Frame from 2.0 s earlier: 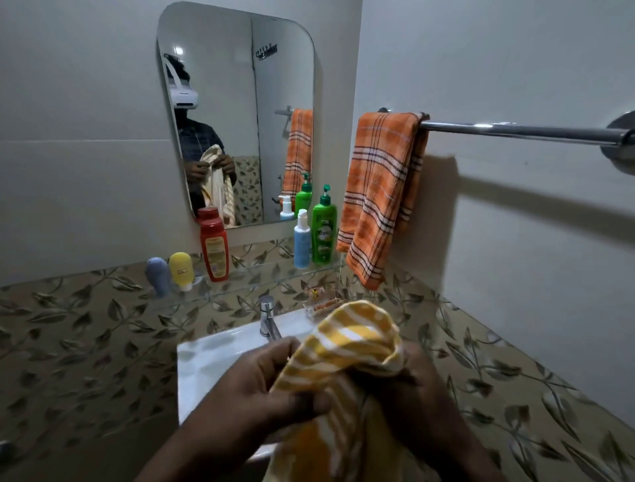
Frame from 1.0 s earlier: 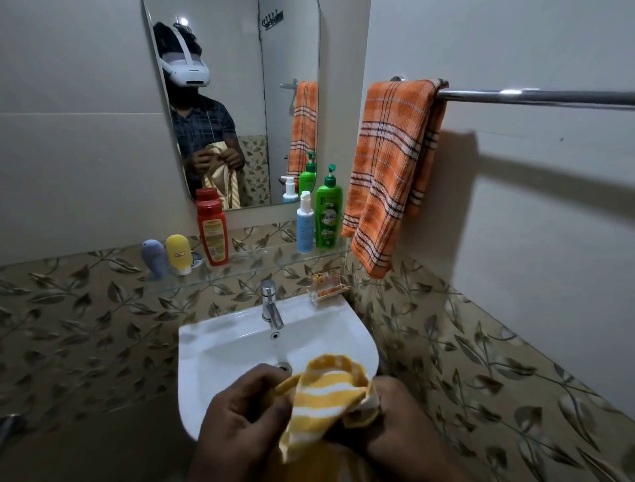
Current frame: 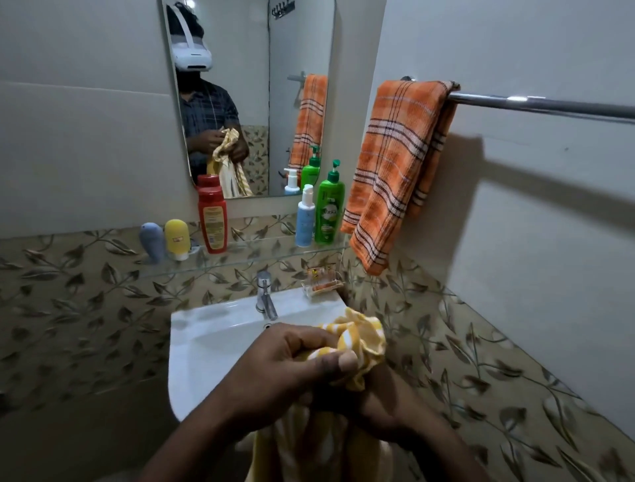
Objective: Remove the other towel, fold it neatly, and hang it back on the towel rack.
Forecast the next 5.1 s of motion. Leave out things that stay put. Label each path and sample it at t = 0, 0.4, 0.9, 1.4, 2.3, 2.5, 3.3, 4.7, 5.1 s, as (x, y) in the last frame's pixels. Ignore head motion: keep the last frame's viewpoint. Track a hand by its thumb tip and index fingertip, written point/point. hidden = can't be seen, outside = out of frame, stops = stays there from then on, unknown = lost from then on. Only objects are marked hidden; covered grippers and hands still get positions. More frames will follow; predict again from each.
yellow and white striped towel: (322, 417) (367, 336) (284, 308) (275, 294) (308, 301) (302, 303) (311, 311) (312, 310) (307, 312)
left hand: (350, 352)/(349, 360) (370, 386)/(372, 339) (286, 311)/(297, 288) (309, 211)/(296, 206) (355, 235)/(361, 223) (341, 235)/(338, 233) (341, 236)/(350, 243) (332, 241)/(339, 233) (331, 234)/(334, 232)
right hand: (309, 387)/(304, 353) (366, 307)/(352, 301) (299, 279)/(295, 288) (364, 225)/(381, 235) (369, 234)/(380, 240) (379, 245)/(389, 238) (382, 251)/(389, 236) (361, 259)/(379, 253) (386, 270)/(394, 265)

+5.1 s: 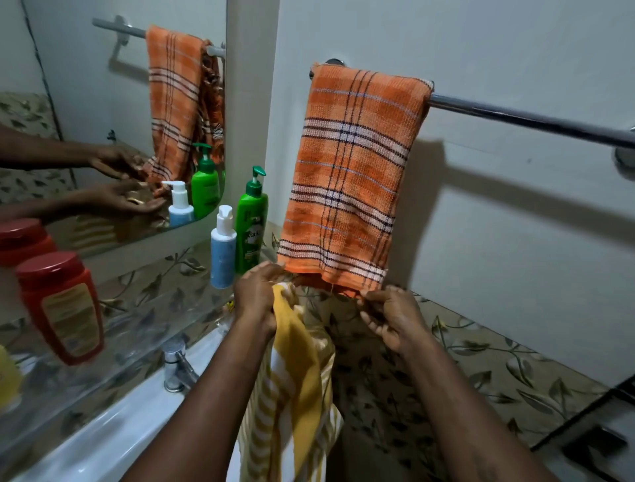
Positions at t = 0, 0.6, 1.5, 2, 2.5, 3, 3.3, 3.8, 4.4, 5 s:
yellow and white striped towel: (293, 388) outside outside outside hidden outside outside outside outside outside
orange plaid towel: (349, 177) (513, 318) stops
left hand: (287, 271)/(284, 264) (391, 363)/(402, 313) outside/(551, 463) unknown
right hand: (363, 296)/(370, 288) (380, 373)/(354, 330) (542, 441)/(564, 418) unknown

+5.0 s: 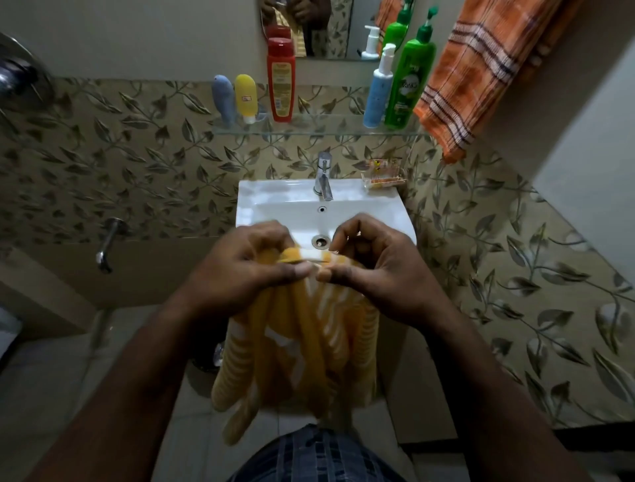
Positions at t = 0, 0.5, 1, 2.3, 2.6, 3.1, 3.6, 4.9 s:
yellow and white striped towel: (298, 338) (326, 354) (318, 353) (310, 323) (307, 336) (307, 325) (298, 343) (296, 345)
left hand: (313, 270)/(291, 271) (344, 295)/(340, 274) (345, 309)/(348, 254) (326, 274)/(312, 267) (332, 284)/(312, 281) (299, 284)/(302, 281) (325, 268)/(315, 266) (337, 292)/(333, 270)
right hand: (321, 271)/(337, 252) (321, 276)/(327, 265) (342, 289)/(351, 287) (394, 231)/(391, 231) (371, 219)/(363, 216) (371, 211)/(370, 230) (321, 275)/(343, 282) (329, 240)/(337, 253)

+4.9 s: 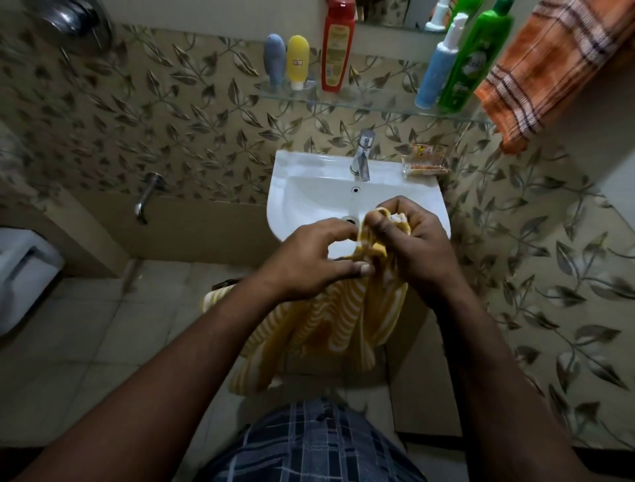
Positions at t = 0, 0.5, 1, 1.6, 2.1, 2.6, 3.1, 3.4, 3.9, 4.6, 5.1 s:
yellow and white striped towel: (322, 313) (326, 315) (323, 302) (332, 289) (342, 293) (312, 304) (314, 303) (316, 305) (331, 289) (347, 306) (348, 303)
left hand: (371, 267)/(368, 245) (359, 241)/(343, 245) (337, 244)/(337, 246) (318, 241)/(319, 245) (317, 270)/(314, 266) (246, 219)/(246, 216) (298, 204)/(327, 220) (321, 243)/(346, 190) (323, 250)/(322, 224) (372, 165)/(381, 178) (403, 167)/(392, 164)
right hand: (371, 213)/(376, 227) (345, 264)/(350, 254) (357, 246)/(358, 225) (387, 224)/(390, 208) (398, 219)/(396, 218) (358, 301)/(363, 303) (341, 239)/(350, 244) (397, 189)/(385, 207) (378, 201)/(370, 205) (385, 93)/(387, 116) (443, 48)/(437, 72)

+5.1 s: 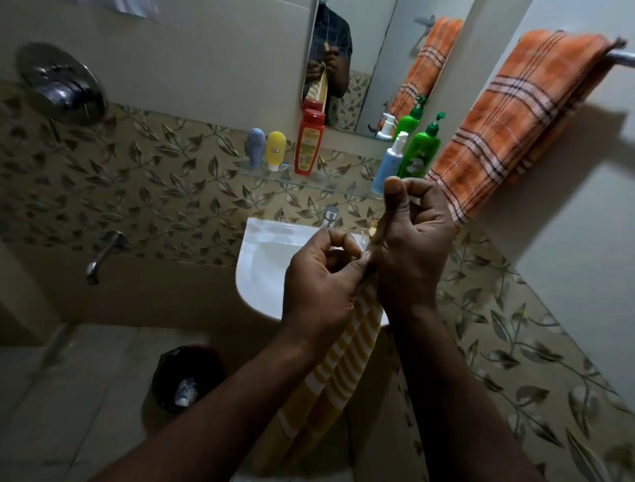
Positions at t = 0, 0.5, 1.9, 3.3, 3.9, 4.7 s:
yellow and white striped towel: (327, 373) (322, 371) (312, 370) (324, 358) (307, 365) (329, 363)
left hand: (370, 255)/(362, 254) (366, 240)/(370, 248) (342, 272)/(334, 272) (351, 284)/(333, 293) (338, 277)/(320, 279) (330, 315)/(321, 310)
right hand: (396, 179)/(392, 192) (420, 176)/(377, 174) (349, 271)/(346, 262) (374, 249)/(371, 246) (385, 268)/(358, 253) (375, 269)/(379, 269)

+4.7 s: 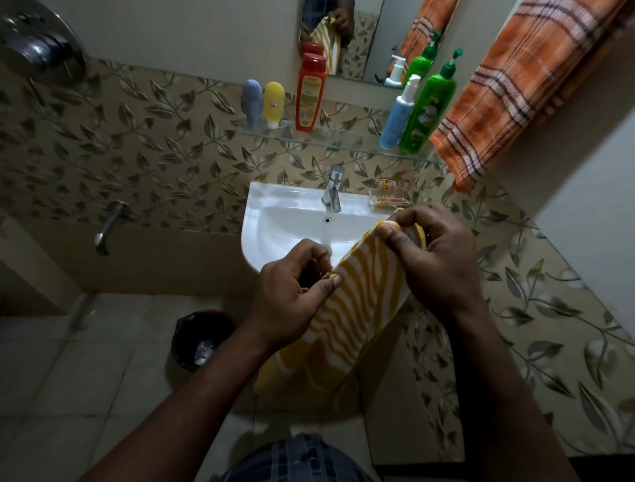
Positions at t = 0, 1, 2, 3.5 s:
yellow and white striped towel: (337, 323) (352, 319) (363, 317) (328, 361)
left hand: (337, 275)/(327, 270) (346, 288)/(332, 271) (360, 281)/(370, 262) (337, 285)/(347, 283)
right hand: (384, 225)/(389, 226) (411, 211)/(417, 203) (421, 183)/(429, 177) (356, 265)/(348, 246)

